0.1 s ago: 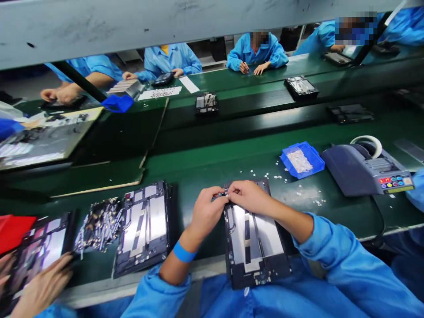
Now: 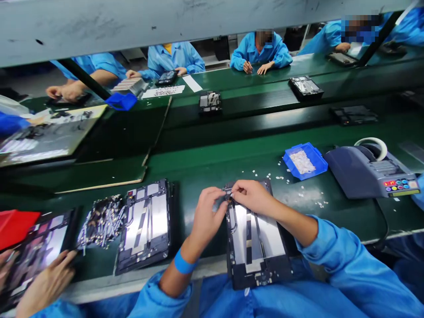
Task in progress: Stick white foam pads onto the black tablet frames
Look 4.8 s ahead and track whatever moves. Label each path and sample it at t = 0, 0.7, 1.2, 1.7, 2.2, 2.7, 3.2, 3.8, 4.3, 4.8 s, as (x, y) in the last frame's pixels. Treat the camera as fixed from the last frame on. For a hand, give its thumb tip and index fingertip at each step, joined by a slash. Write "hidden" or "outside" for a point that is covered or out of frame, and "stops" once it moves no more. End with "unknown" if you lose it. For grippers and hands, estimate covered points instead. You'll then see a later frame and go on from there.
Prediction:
left hand: (224, 202)/(227, 195) (228, 205)/(231, 206) (229, 203)/(231, 203) (229, 198)/(223, 200) (230, 204)/(229, 206) (215, 199)/(217, 198) (222, 201)/(228, 192) (215, 194)/(225, 189) (234, 189)/(224, 193) (224, 188)/(219, 188)
right hand: (233, 195)/(231, 198) (233, 200)/(230, 199) (246, 189)/(245, 195) (250, 194)/(249, 197) (236, 199)/(235, 205) (266, 179)/(261, 181) (233, 188)/(237, 194) (236, 200)/(230, 200) (354, 202)/(350, 201) (390, 188)/(391, 200)

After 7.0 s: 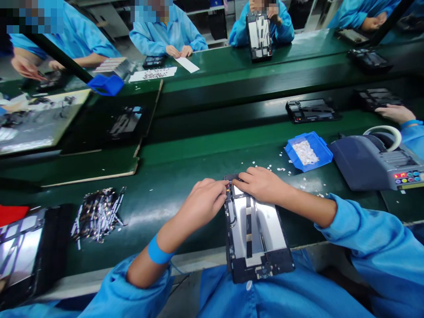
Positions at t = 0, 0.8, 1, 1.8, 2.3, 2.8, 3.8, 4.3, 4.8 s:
black tablet frame: (256, 230) (256, 230) (256, 230) (256, 230) (256, 230) (256, 230) (179, 214) (143, 221) (144, 217)
black tablet frame: (311, 110) (311, 110) (311, 110) (311, 110) (311, 110) (311, 110) (311, 110) (279, 107) (256, 105)
left hand: (225, 196)/(225, 199) (229, 183)/(230, 188) (229, 182)/(229, 187) (228, 183)/(226, 179) (229, 186)/(224, 179) (230, 188)/(225, 178) (168, 215)/(156, 193) (127, 218)/(125, 211) (198, 187)/(201, 177)
right hand: (243, 186)/(236, 183) (244, 186)/(237, 183) (244, 186)/(237, 183) (244, 186)/(237, 184) (244, 186)/(235, 183) (246, 184)/(237, 180) (267, 144)/(264, 140) unknown

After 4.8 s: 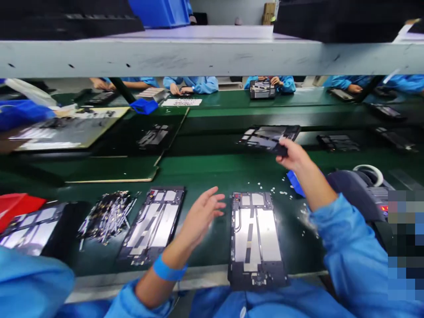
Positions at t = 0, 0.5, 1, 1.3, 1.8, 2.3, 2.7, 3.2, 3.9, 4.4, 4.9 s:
black tablet frame: (268, 138) (251, 245) (258, 244) stops
left hand: (215, 195)/(216, 189) (234, 224)/(234, 208) (225, 210)/(232, 199) (233, 201)/(242, 202) (233, 211)/(234, 202) (235, 211)/(237, 212) (237, 212)/(239, 213) (236, 206)/(231, 209) (237, 210)/(235, 212) (228, 206)/(229, 208) (229, 208)/(234, 202)
right hand: (278, 141)/(279, 145) (293, 252)/(284, 233) (281, 230)/(284, 208) (271, 217)/(266, 200) (242, 204)/(240, 207) (240, 209)/(238, 212) (245, 205)/(245, 211) (269, 194)/(267, 196) (243, 206)/(242, 211) (268, 193)/(263, 195) (242, 198)/(245, 205)

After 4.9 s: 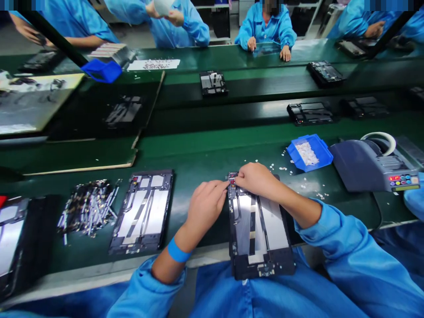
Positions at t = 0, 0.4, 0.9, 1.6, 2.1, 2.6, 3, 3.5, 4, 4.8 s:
left hand: (225, 191)/(230, 184) (224, 191)/(234, 185) (228, 177)/(230, 176) (239, 176)/(231, 180) (242, 178)/(237, 176) (242, 189)/(240, 192) (231, 187)/(230, 188) (233, 181)/(233, 186) stops
right hand: (239, 179)/(242, 185) (240, 178)/(242, 184) (244, 191)/(235, 188) (394, 191)/(387, 197) (365, 191)/(361, 196) (259, 188)/(257, 195) (255, 181)/(248, 180) (248, 183)/(240, 181) stops

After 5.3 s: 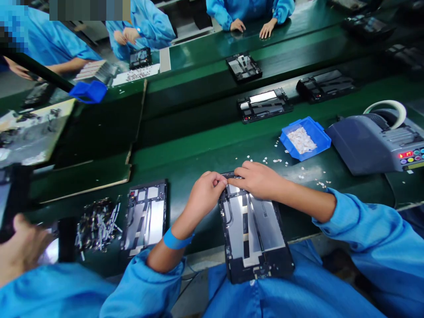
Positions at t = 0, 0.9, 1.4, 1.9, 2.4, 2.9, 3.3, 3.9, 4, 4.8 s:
black tablet frame: (254, 228) (254, 228) (249, 227) (149, 211) (144, 217) stops
black tablet frame: (264, 104) (264, 104) (264, 104) (242, 106) (240, 139) (237, 210) (249, 231) (252, 229) stops
left hand: (223, 181)/(225, 185) (225, 185)/(221, 178) (225, 216)/(220, 196) (139, 207)/(137, 196) (133, 205)/(128, 196) (211, 196)/(213, 184) (226, 217)/(225, 193) (221, 186)/(231, 186) (219, 189)/(227, 190) (225, 196)/(228, 196)
right hand: (238, 183)/(232, 182) (238, 183)/(226, 181) (273, 194)/(268, 178) (257, 117)/(257, 116) unknown

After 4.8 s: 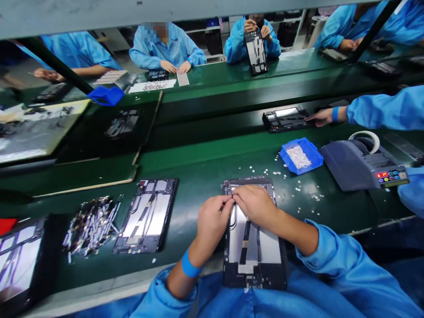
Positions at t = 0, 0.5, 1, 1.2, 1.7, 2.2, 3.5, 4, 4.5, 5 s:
black tablet frame: (253, 234) (253, 234) (253, 234) (253, 234) (253, 234) (253, 234) (253, 234) (253, 234) (250, 231) (253, 225)
left hand: (231, 200)/(233, 201) (230, 196)/(228, 199) (231, 198)/(230, 201) (231, 200)/(233, 202) (227, 197)/(227, 199) (225, 196)/(230, 189) (221, 193)/(230, 188) (225, 195)/(235, 188) (223, 210)/(218, 189) (217, 204)/(225, 194)
right hand: (235, 197)/(233, 198) (295, 164)/(295, 167) (235, 196)/(236, 199) (239, 195)/(239, 198) (295, 163)/(294, 169) (240, 185)/(243, 193) (244, 193)/(235, 189) (246, 193)/(235, 190) (265, 199)/(263, 183) (269, 203)/(265, 185)

